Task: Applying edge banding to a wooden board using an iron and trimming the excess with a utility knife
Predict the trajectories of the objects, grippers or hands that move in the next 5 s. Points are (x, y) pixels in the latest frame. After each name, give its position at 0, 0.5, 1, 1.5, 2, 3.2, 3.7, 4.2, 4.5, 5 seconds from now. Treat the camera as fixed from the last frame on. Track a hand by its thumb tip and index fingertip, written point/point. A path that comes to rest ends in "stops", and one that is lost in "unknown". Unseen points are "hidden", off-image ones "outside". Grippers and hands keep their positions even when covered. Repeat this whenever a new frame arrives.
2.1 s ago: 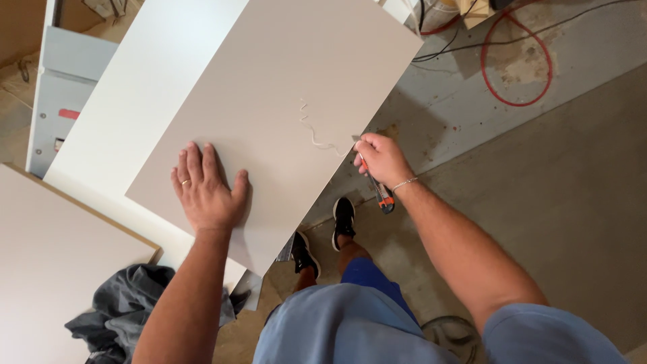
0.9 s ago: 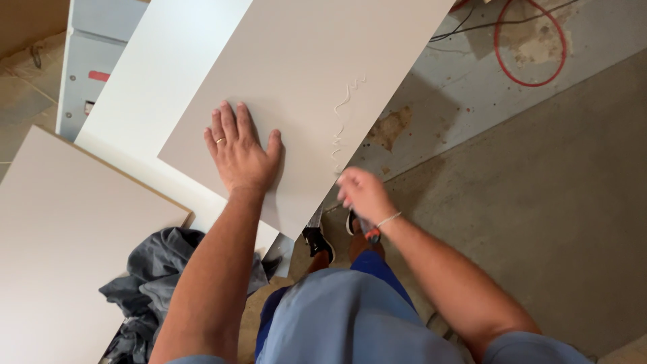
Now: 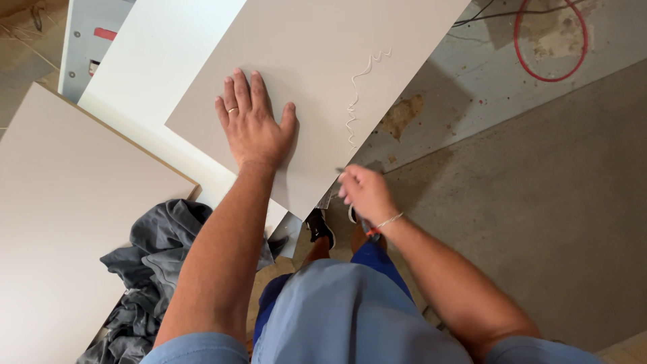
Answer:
orange and black utility knife: (360, 210) (354, 220) (347, 224) (337, 240) (339, 239) (358, 267) (412, 263) (433, 228) (483, 122) outside
curly edge banding shaving: (356, 93) (356, 93) (356, 93) (356, 93) (356, 93) (356, 93) (356, 80) hidden hidden hidden
left hand: (294, 109)/(256, 77) (289, 106)/(254, 74) (289, 106)/(253, 74) (288, 106)/(253, 74) (288, 106)/(253, 74) (290, 105)/(254, 72) (392, 196)/(387, 145) (394, 158)/(390, 122) (334, 93)/(309, 55) (332, 91)/(309, 55)
right hand: (345, 175)/(339, 179) (336, 187)/(331, 193) (330, 196)/(325, 204) (318, 208)/(320, 219) (319, 209)/(315, 217) (328, 248)/(334, 256) (397, 232)/(397, 226) (432, 194)/(417, 202) (484, 92)/(473, 94) outside

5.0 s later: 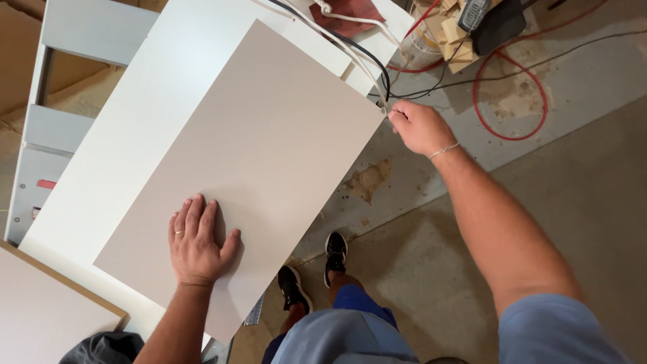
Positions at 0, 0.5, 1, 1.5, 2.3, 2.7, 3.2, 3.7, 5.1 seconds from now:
orange and black utility knife: (409, 128) (406, 128) (411, 147) (403, 160) (347, 233) (316, 263) (324, 260) (298, 295) outside
left hand: (237, 230)/(213, 201) (237, 229)/(212, 202) (237, 229)/(212, 201) (237, 229)/(212, 202) (231, 234)/(205, 205) (232, 235)/(206, 206) (233, 235)/(207, 205) (209, 239)/(178, 214) (179, 284)/(150, 253)
right hand: (394, 116)/(393, 121) (393, 114)/(395, 120) (392, 120)/(389, 122) (382, 130)/(380, 132) (325, 207)/(324, 208) (298, 249)/(297, 249) (303, 242)/(301, 245) (277, 281)/(277, 278) outside

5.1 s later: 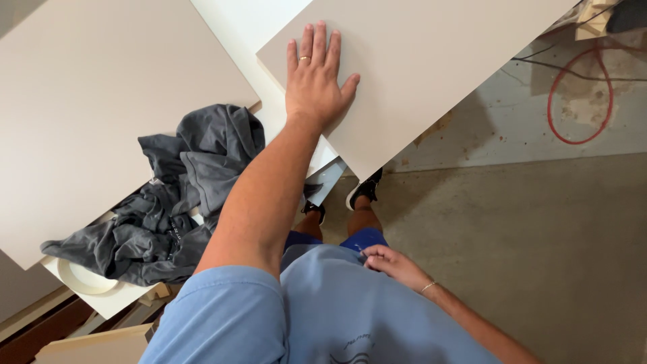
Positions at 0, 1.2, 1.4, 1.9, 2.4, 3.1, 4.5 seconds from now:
orange and black utility knife: (382, 265) (521, 136) (584, 41) outside outside stops
beige laminated board: (420, 35) (420, 35) (420, 35) (420, 35) (420, 35) (424, 19) outside
left hand: (356, 76)/(335, 32) (370, 69)/(335, 29) (381, 59)/(335, 28) (453, 95)/(420, 60) (405, 121)/(371, 102) (342, 147)/(347, 161) (441, 45)/(444, 40)
right hand: (368, 260)/(361, 257) (515, 137)/(514, 127) (583, 44)/(584, 23) outside outside outside outside

